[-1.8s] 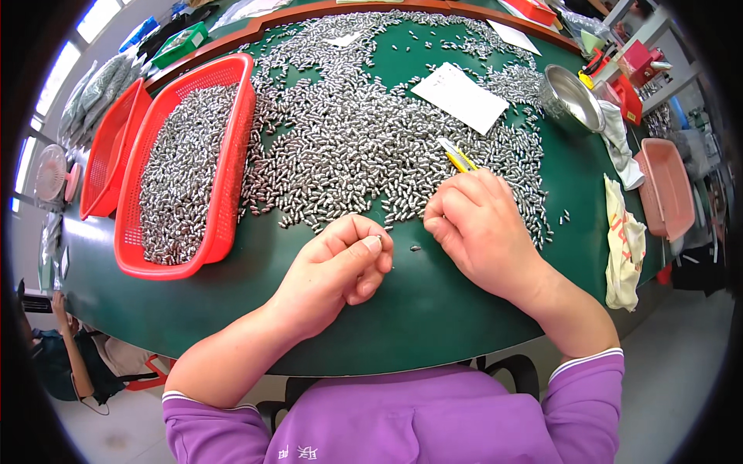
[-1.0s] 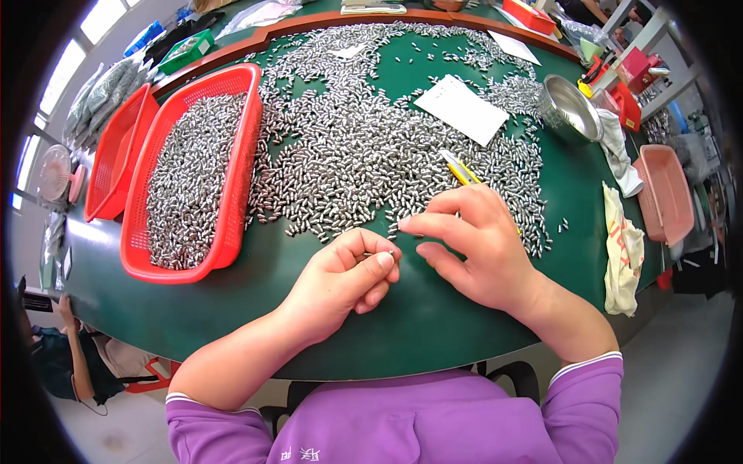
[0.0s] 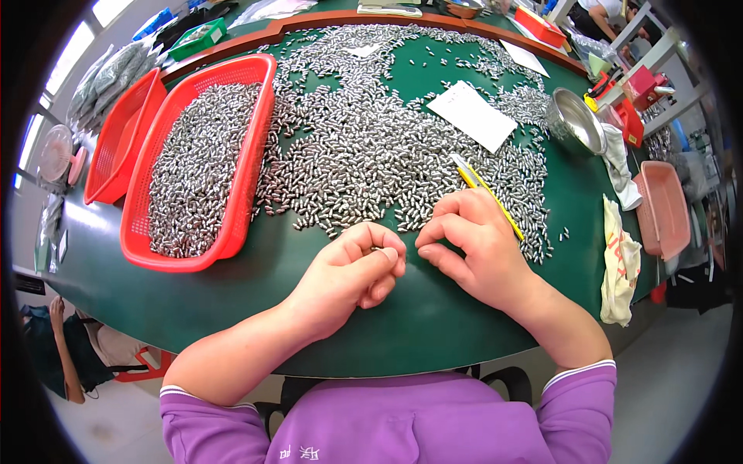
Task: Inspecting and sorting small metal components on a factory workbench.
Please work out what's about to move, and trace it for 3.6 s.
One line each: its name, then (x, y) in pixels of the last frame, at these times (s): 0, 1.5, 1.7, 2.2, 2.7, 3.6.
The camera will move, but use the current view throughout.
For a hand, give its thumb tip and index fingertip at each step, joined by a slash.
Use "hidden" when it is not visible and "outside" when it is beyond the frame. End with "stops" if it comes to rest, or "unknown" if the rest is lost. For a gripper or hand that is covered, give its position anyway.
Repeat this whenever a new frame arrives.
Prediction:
handful of silver metal pellets: (376, 249) hidden hidden (373, 254) (374, 248) (386, 268)
left hand: (389, 249)/(396, 246) (401, 257)/(408, 267) (399, 257)/(410, 266) (396, 254)/(402, 252) (389, 246)/(394, 244) (414, 270)/(408, 274)
right hand: (426, 254)/(429, 244) (428, 254)/(425, 236) (424, 268)/(423, 252) (441, 243)/(437, 233) (438, 243)/(439, 231) (424, 271)/(425, 258)

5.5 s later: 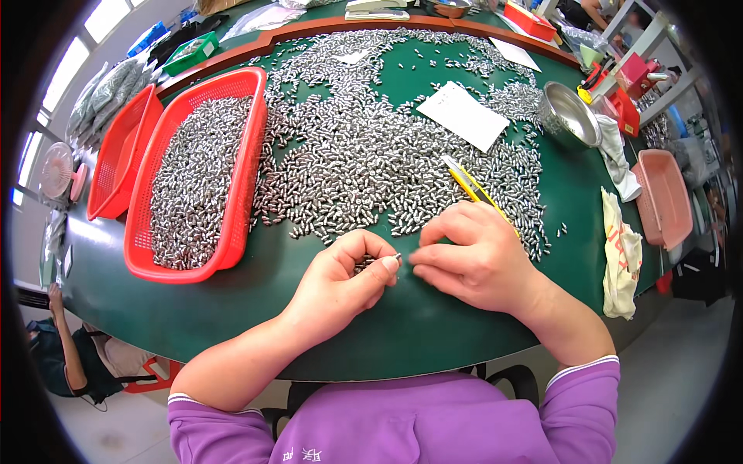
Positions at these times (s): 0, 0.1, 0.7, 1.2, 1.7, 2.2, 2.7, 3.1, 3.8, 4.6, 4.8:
handful of silver metal pellets: (365, 264) (365, 266) (373, 273) (375, 272) (369, 268) (375, 288) (367, 279) (373, 278) (371, 273) (379, 273) (380, 274)
silver metal pellet: (396, 256) (396, 257) (405, 268) (409, 272) (404, 264) (408, 279) (405, 269) (407, 273) (404, 270) (410, 271) hidden
left hand: (394, 261)/(391, 263) (393, 261)/(391, 263) (404, 274)/(399, 274) (399, 272)/(400, 278) (396, 267)/(395, 269) (402, 285)/(395, 282) (398, 279)/(391, 279) (402, 277)/(399, 282) (400, 273)/(397, 276) (404, 274)/(405, 272) (404, 274)/(405, 272)
right hand: (427, 261)/(424, 257) (426, 267)/(420, 259) (418, 272)/(417, 259) (416, 279)/(418, 272) (420, 262)/(420, 255) (418, 275)/(423, 268) (421, 263)/(420, 252) (422, 277)/(423, 273) (418, 272)/(417, 260) stops

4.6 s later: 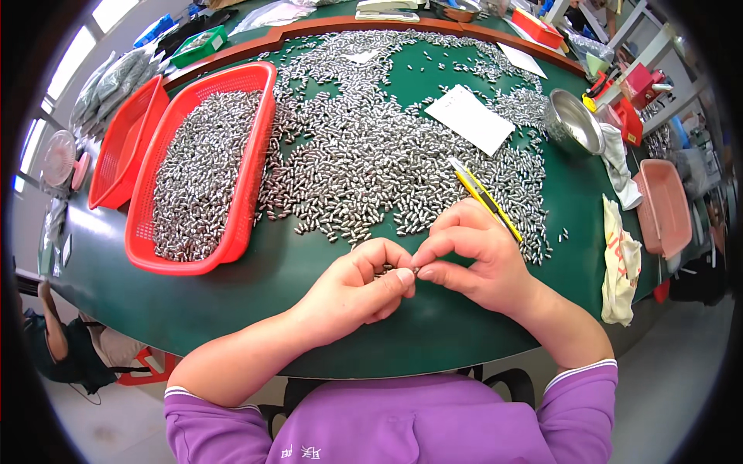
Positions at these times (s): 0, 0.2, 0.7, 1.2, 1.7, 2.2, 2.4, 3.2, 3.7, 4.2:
handful of silver metal pellets: (384, 271) (385, 272) (378, 262) (376, 252) (385, 266) (383, 267) (384, 267) (385, 270) (386, 272) (381, 263)
left hand: (410, 273)/(410, 272) (409, 274)/(410, 271) (397, 257)/(407, 263) (390, 254)/(395, 244) (404, 268)/(408, 266) (406, 263)/(408, 270) (399, 254)/(406, 264) (388, 252)/(397, 249) (412, 274)/(410, 271) (402, 259)/(407, 265)
right hand: (422, 273)/(422, 261) (423, 268)/(418, 257) (436, 252)/(427, 245) (437, 243)/(437, 233) (422, 271)/(422, 256) (420, 271)/(412, 241) (424, 267)/(418, 251) (430, 247)/(433, 235) (420, 276)/(410, 260) (423, 268)/(420, 255)

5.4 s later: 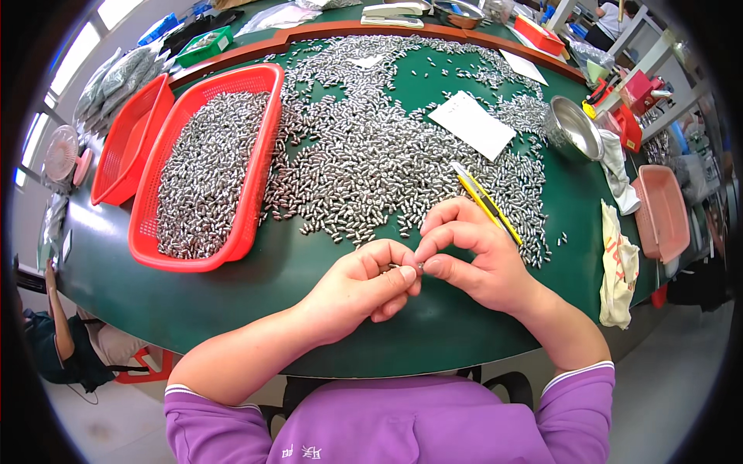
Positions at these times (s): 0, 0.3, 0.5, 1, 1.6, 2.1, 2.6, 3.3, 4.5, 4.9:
yellow utility knife: (486, 203) (486, 203) (486, 203) (486, 203) (486, 203) (486, 203) (486, 203) (486, 203) (494, 189) (441, 279)
silver metal pellet: hidden hidden hidden hidden (419, 249) (414, 262) (407, 262) (408, 262) (390, 275) (383, 286)
left hand: (411, 268)/(414, 271) (414, 272)/(413, 271) (408, 265)/(411, 266) (372, 232)/(397, 243) (391, 244)/(399, 254) (404, 263)/(405, 264) (403, 261)/(406, 262) (401, 259)/(406, 261) (378, 279)/(375, 270) (371, 291)/(370, 276)
right hand: (425, 268)/(421, 257) (423, 273)/(417, 260) (428, 264)/(424, 250) (430, 248)/(415, 232) (428, 250)/(433, 242) (421, 263)/(421, 253) (425, 259)/(423, 247) (449, 231)/(445, 213) (481, 199)/(489, 188) (438, 290)/(422, 255)

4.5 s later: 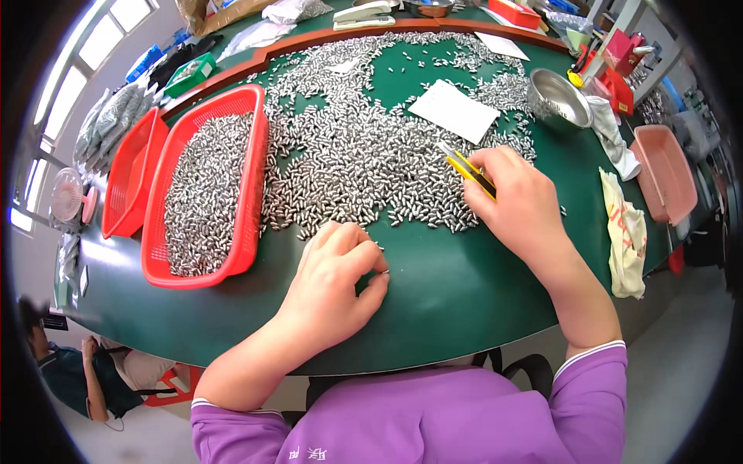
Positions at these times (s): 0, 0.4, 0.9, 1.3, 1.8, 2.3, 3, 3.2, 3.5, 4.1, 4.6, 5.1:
yellow utility knife: (474, 175) (430, 272) (436, 275) (435, 275) (417, 277) (420, 281) (431, 247) (480, 175) (484, 211) stops
silver metal pellet: hidden hidden hidden hidden hidden hidden hidden hidden hidden (375, 260) (386, 243) (380, 256)
left hand: (375, 278)/(369, 270) (370, 291)/(367, 277) (368, 288)/(363, 280) (366, 289)/(359, 284) (374, 287)/(364, 286) (372, 284)/(362, 283) (374, 279)/(365, 275) (351, 234)/(345, 229) (337, 230)/(339, 219) (335, 239)/(347, 236) (336, 248)/(348, 243) (368, 274)/(372, 272)
right hand: (467, 187)/(474, 174) (436, 283)/(415, 250) (429, 283)/(431, 252) (431, 283)/(436, 267) (417, 291)/(414, 271) (411, 293)/(406, 276) (423, 248)/(417, 233) (464, 176)/(461, 161) (416, 233)/(416, 224) (388, 263)/(386, 255) (399, 249)/(401, 242) (390, 257)/(391, 250)

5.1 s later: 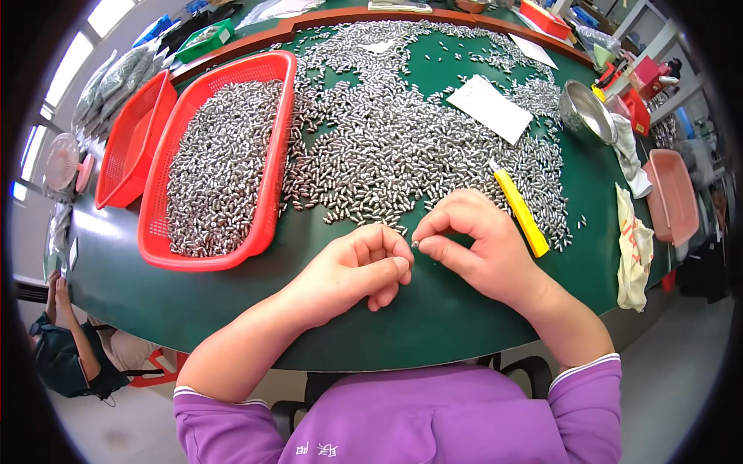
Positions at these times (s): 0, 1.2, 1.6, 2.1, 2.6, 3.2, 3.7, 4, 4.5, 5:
silver metal pellet: (416, 244) (406, 248) (407, 254) (409, 263) (402, 248) (405, 248) hidden hidden hidden hidden
left hand: (403, 262)/(406, 260) (398, 247)/(403, 249) (401, 251)/(404, 253) (402, 259)/(409, 261) (395, 245)/(406, 246) (398, 248)/(402, 245) (404, 261)/(402, 259) (401, 254)/(404, 256) (382, 230)/(393, 234) (378, 230)/(387, 229)
right hand: (426, 245)/(428, 239) (435, 231)/(429, 225) (417, 259)/(420, 245) (427, 243)/(432, 236) (425, 244)/(421, 227) (416, 255)/(418, 242) (414, 259)/(411, 248) (423, 242)/(414, 233) (431, 233)/(423, 222) (421, 243)/(422, 231)

